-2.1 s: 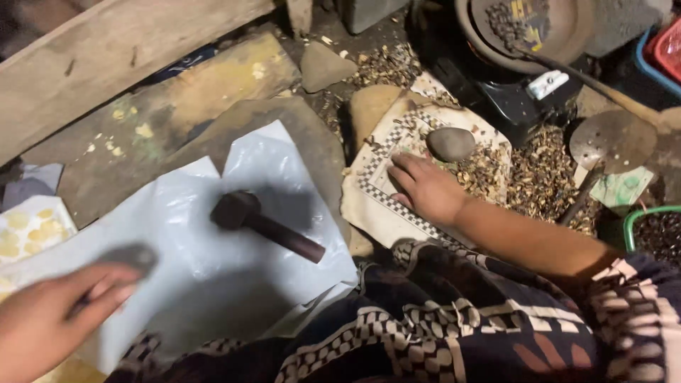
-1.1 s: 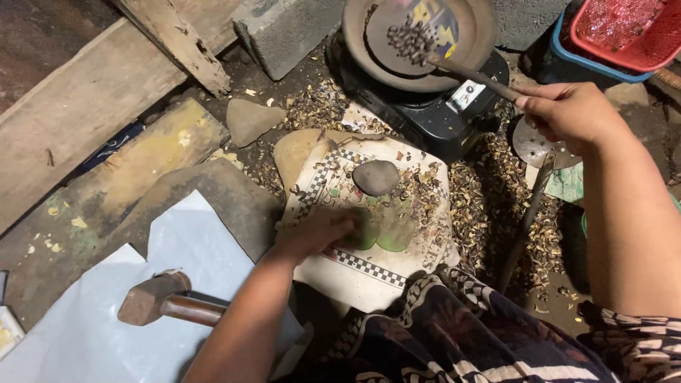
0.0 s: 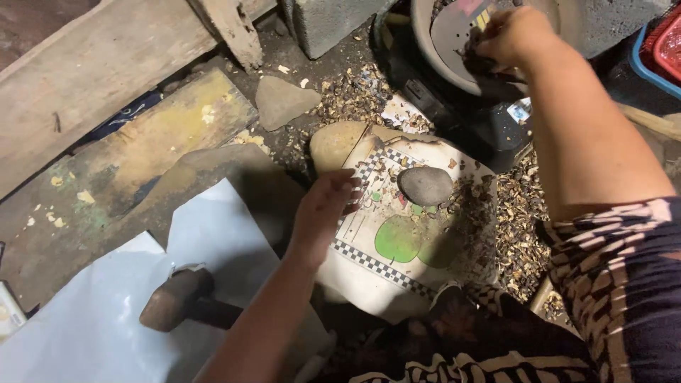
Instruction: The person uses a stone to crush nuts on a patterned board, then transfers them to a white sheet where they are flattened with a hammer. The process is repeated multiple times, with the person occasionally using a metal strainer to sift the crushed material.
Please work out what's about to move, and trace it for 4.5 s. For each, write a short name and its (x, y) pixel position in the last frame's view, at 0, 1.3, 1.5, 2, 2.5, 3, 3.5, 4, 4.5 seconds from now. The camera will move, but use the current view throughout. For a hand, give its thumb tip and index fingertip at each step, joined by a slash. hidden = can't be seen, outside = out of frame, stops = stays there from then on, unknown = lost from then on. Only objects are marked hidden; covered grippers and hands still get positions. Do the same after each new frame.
round gray stone: (426, 186) (426, 242) (433, 234) (436, 238) (420, 229) (406, 232) (406, 237) (408, 220) (409, 231)
handful of nuts: (484, 45) (395, 233) (396, 237) (397, 237) (388, 234) (380, 233) (385, 229) (387, 233) (388, 237)
left hand: (352, 189)/(354, 177) (398, 232)/(395, 225) (398, 238)/(396, 230) (397, 241)/(394, 222) (384, 233)/(384, 223) (378, 235)/(379, 221) (383, 233)/(381, 223) (371, 235)/(376, 225) (388, 234)/(382, 224)
right hand: (483, 53)/(485, 45) (428, 261)/(426, 229) (433, 254)/(436, 223) (434, 263)/(439, 230) (416, 253)/(419, 219) (410, 250)/(409, 216) (411, 261)/(412, 228) (408, 247)/(409, 214) (415, 256)/(411, 219)

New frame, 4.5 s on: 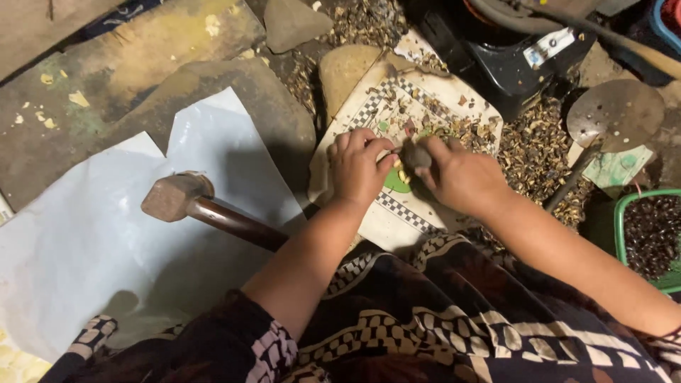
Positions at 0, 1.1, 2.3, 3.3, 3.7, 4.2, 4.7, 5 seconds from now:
round gray stone: (417, 155) (395, 147) (381, 139) (377, 127) (383, 134) (427, 119) (437, 119) (437, 119)
handful of nuts: (396, 160) hidden hidden hidden hidden (412, 175) stops
left hand: (394, 161)/(390, 148) (377, 152)/(378, 141) (361, 172)/(362, 163) (359, 162)/(352, 128) (359, 163)/(358, 133) (378, 151)/(375, 147) (390, 151)/(387, 148) (399, 161)/(396, 158)
right hand: (421, 177)/(421, 141) (403, 163)/(401, 129) (389, 158)/(386, 129) (383, 154)/(385, 122) (386, 157)/(379, 128) (427, 142)/(422, 123) (431, 172)/(434, 168) (433, 168)/(447, 176)

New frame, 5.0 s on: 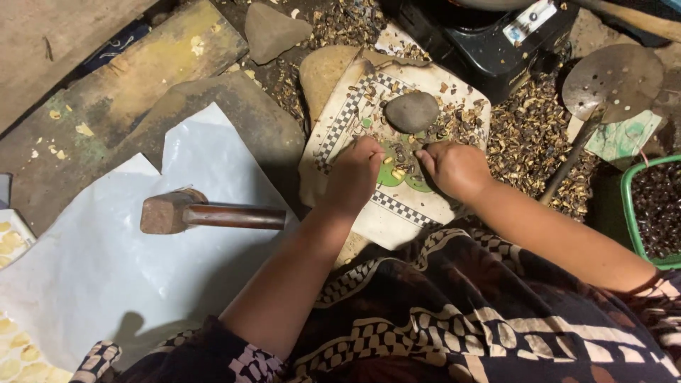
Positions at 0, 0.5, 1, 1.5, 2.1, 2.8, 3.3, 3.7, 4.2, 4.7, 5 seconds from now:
handful of nuts: (398, 168) (398, 168) (398, 168) (398, 168) (397, 168) (395, 167) (403, 167) (367, 164) (351, 164) (327, 164) hidden
left hand: (380, 157)/(377, 154) (378, 170)/(375, 183) (386, 177)/(382, 182) (369, 170)/(373, 169) (368, 142)/(368, 139) (344, 150)/(340, 150) (364, 180)/(361, 172) (361, 152)/(373, 151) (369, 157)/(377, 156) (334, 146)/(350, 147) (37, 203)/(70, 176)
right hand: (415, 159)/(431, 166) (436, 161)/(434, 150) (416, 187)/(420, 176) (415, 172)/(415, 164) (390, 169)/(387, 160) (405, 170)/(409, 159) (408, 166)/(405, 160) (406, 184)/(407, 173) (392, 190)/(391, 181) (476, 134)/(478, 125) (306, 226)/(295, 209)

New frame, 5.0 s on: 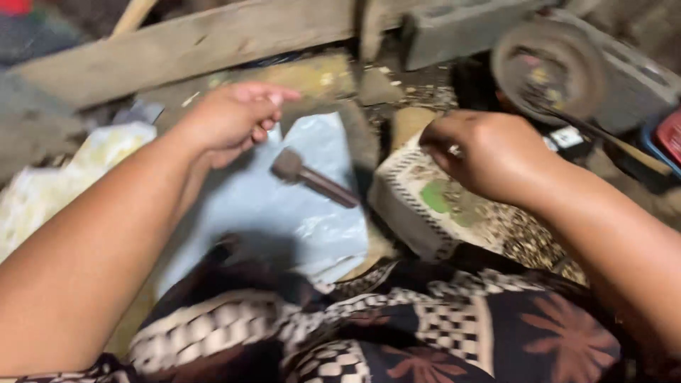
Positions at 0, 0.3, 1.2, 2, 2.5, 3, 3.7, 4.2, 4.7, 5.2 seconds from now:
metal hammer with brown handle: (309, 177) (292, 173) (276, 151) (276, 142) (255, 138) (258, 135) (260, 151) (238, 124) (217, 87) (234, 153)
left hand: (282, 106)/(297, 101) (212, 152)/(214, 150) (238, 160)/(232, 158) (235, 158)/(233, 157) (228, 160)/(224, 156) (228, 168)/(224, 166) (214, 171)/(212, 167) (221, 160)/(214, 157) (219, 170)/(209, 156) (207, 189)/(199, 179)
right hand: (433, 156)/(429, 147) (294, 186)/(310, 173) (271, 160)/(285, 149) (267, 152)/(283, 141) (255, 144)/(269, 142) (248, 146)/(267, 139) (255, 161)/(271, 157) (235, 141)/(247, 140) (203, 109)/(215, 115) (228, 171)/(249, 160)

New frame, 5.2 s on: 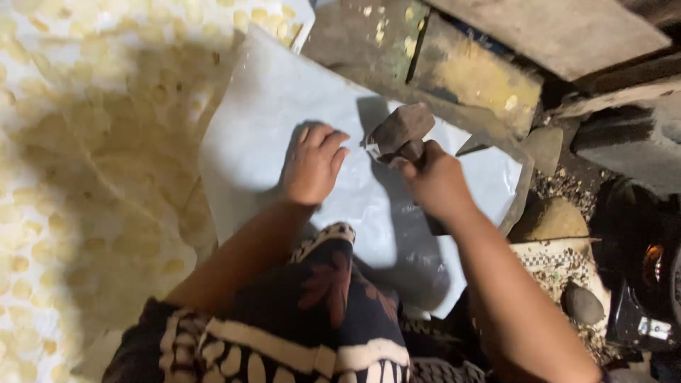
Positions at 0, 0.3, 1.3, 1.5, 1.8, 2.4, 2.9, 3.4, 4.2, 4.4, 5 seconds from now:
metal hammer with brown handle: (406, 144) (403, 167) (392, 128) (401, 117) (396, 128) (381, 109) (515, 51) (385, 109) (366, 131) (418, 213) (445, 227)
left hand: (345, 157)/(347, 141) (341, 156)/(342, 145) (348, 136)/(345, 127) (332, 144)/(336, 135) (332, 140)/(340, 132) (335, 131)/(335, 109) (353, 134)/(350, 95) (318, 136)/(322, 113) (316, 137)/(324, 122) (321, 135)/(329, 124) (399, 136)/(403, 133)
right hand: (395, 166)/(419, 165) (392, 187)/(420, 180) (392, 146)/(416, 148) (393, 140)/(415, 142) (390, 144)/(414, 143) (377, 133)/(401, 131) (470, 72)/(483, 103) (372, 128)/(398, 129) (366, 163)/(388, 159) (410, 225)/(428, 229) (433, 240)/(453, 247)

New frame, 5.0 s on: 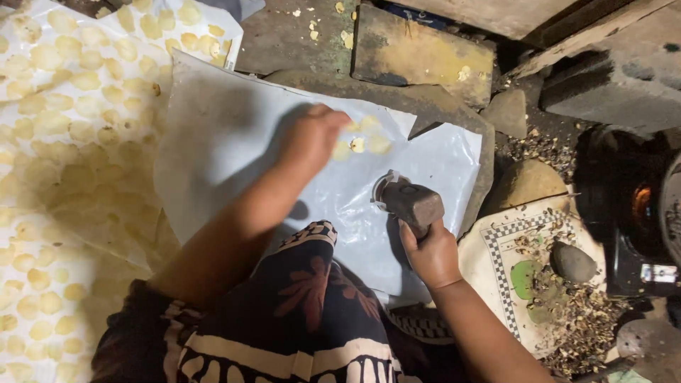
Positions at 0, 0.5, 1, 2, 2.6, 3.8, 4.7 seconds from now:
metal hammer with brown handle: (413, 209) (409, 206) (398, 193) (371, 171) stops
round gray stone: (574, 262) (574, 262) (574, 262) (561, 263) outside (555, 311) (555, 311)
checker-bordered mat with apple print: (541, 282) (541, 282) (541, 282) (541, 282) (612, 327) (538, 283) (538, 283)
left hand: (342, 126)/(346, 122) (355, 139)/(354, 138) (325, 87)/(327, 57) (496, 234)/(483, 213) (627, 316)/(625, 287) (543, 280)/(530, 279) (544, 281)/(565, 256)
right hand: (400, 224)/(424, 227) (399, 226)/(423, 229) (398, 211)/(417, 198) (549, 276)/(569, 252) outside outside outside

